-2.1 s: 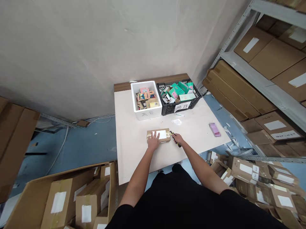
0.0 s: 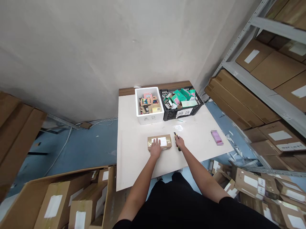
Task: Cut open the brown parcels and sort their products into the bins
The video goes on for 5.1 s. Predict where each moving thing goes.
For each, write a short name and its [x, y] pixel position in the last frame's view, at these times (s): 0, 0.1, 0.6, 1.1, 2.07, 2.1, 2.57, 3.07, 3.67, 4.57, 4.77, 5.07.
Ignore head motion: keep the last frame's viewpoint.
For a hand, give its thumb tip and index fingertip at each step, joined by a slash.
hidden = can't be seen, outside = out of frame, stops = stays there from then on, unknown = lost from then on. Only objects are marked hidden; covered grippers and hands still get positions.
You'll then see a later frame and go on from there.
small brown cardboard parcel: [160, 142] [160, 142] [160, 142] [160, 142] [171, 142] [171, 142] [172, 141] stops
yellow and black utility knife: [177, 141] [178, 144] [178, 150] [182, 156] [194, 141] stops
left hand: [162, 147]/[162, 140] [162, 148]/[162, 140] [162, 148]/[162, 141] [158, 144]/[157, 135] [170, 143]/[164, 147] [171, 144]/[165, 147] [170, 144]/[169, 149] [166, 145]/[161, 139] [178, 151]/[176, 152] [177, 157]/[177, 155] stops
right hand: [174, 135]/[175, 139] [174, 138]/[176, 143] [173, 143]/[176, 149] [180, 153]/[181, 155] [173, 140]/[173, 133] [173, 140]/[173, 133] [172, 144]/[174, 133] [183, 140]/[183, 133] [176, 137]/[172, 129] [171, 140]/[167, 134] [170, 140]/[168, 135] [172, 140]/[169, 137]

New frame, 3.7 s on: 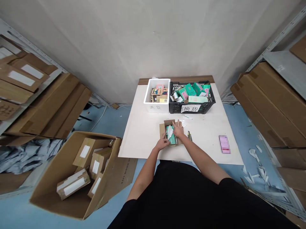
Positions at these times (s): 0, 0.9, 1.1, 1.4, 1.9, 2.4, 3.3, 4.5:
small brown cardboard parcel: [170, 134] [170, 133] [170, 134] [170, 133] [170, 133] [170, 132] [158, 131] [148, 131]
green and white product box: [171, 134] [171, 137] [171, 137] [171, 136] [171, 136] [169, 132] [181, 124] [171, 132]
left hand: [170, 143]/[169, 144] [169, 149]/[170, 147] [169, 149]/[169, 147] [169, 148]/[169, 147] [169, 147]/[170, 146] [169, 147]/[170, 143] [155, 142]/[156, 139] [171, 135]/[171, 125]
right hand: [174, 131]/[173, 122] [169, 132]/[167, 126] [168, 132]/[167, 127] [170, 133]/[168, 129] [170, 131]/[169, 126] [167, 133]/[168, 129] [180, 123]/[182, 115] [175, 143]/[174, 132]

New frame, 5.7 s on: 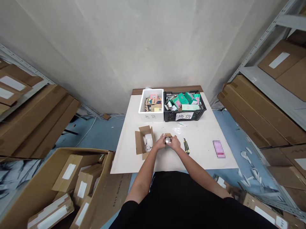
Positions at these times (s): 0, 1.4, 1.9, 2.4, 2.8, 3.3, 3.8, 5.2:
white cylindrical bottle: [168, 140] [171, 124] [172, 123] [171, 121] [171, 122] [171, 122] [171, 125] [169, 139]
left hand: [166, 146]/[167, 135] [171, 120]/[159, 106] [175, 120]/[160, 105] [174, 119]/[158, 103] [173, 116]/[160, 102] [175, 119]/[161, 103] [170, 117]/[166, 114] [170, 141]/[172, 136]
right hand: [167, 143]/[170, 140] [171, 133]/[170, 115] [170, 133]/[178, 114] [169, 134]/[180, 114] [170, 133]/[179, 115] [169, 132]/[180, 115] [169, 134]/[176, 118] [171, 139]/[172, 141]

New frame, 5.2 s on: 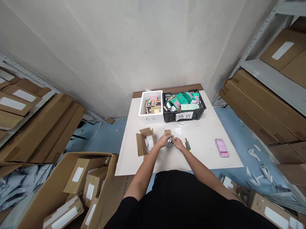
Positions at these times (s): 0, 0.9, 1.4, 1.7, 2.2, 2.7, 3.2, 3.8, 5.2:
small brown cardboard parcel: [146, 141] [146, 141] [146, 141] [146, 141] [146, 141] [146, 141] [146, 141] [148, 143] [274, 197]
green and white product box: [169, 141] [168, 139] [167, 141] [168, 140] [169, 140] [173, 114] [165, 99] [169, 97] [169, 97]
left hand: [170, 142]/[172, 137] [166, 138]/[167, 135] [166, 144]/[168, 138] [167, 143]/[168, 138] [167, 142]/[166, 136] [170, 117]/[170, 112] [162, 99]/[162, 93] [148, 135]/[148, 128] [236, 199]/[241, 200]
right hand: [172, 140]/[173, 142] [172, 144]/[169, 139] [170, 143]/[170, 137] [172, 142]/[170, 139] [171, 142]/[171, 137] [175, 117]/[176, 114] [174, 97]/[177, 92] [159, 131]/[158, 124] [249, 217]/[250, 215]

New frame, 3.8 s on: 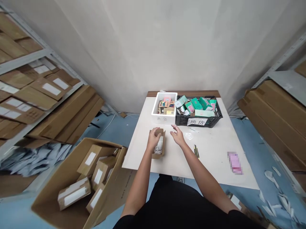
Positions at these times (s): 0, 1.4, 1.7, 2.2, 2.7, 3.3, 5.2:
small brown cardboard parcel: [158, 142] outside outside hidden hidden hidden hidden
left hand: [159, 134]/[160, 128] [249, 222]/[255, 225] outside unknown
right hand: [170, 132]/[170, 126] outside outside unknown

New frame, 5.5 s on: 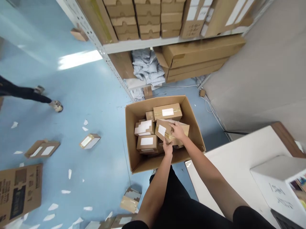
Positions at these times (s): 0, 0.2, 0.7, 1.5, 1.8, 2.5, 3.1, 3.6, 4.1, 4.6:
yellow and black utility knife: outside outside outside outside outside [242, 228] [261, 212] [259, 212] [256, 215] [249, 222]
larger taped brown parcel with white label: [165, 131] [167, 128] [263, 185] outside outside outside outside outside stops
left hand: [173, 141]/[165, 134] [174, 142]/[165, 134] [216, 171]/[221, 159] [245, 224]/[254, 216] [243, 213]/[262, 205] [241, 218]/[262, 210] [244, 224]/[261, 211] [247, 228]/[263, 215] [243, 223]/[262, 214] [243, 220]/[263, 213]
right hand: [173, 131]/[168, 124] [179, 133]/[173, 125] [240, 187]/[248, 179] outside outside outside outside outside outside outside

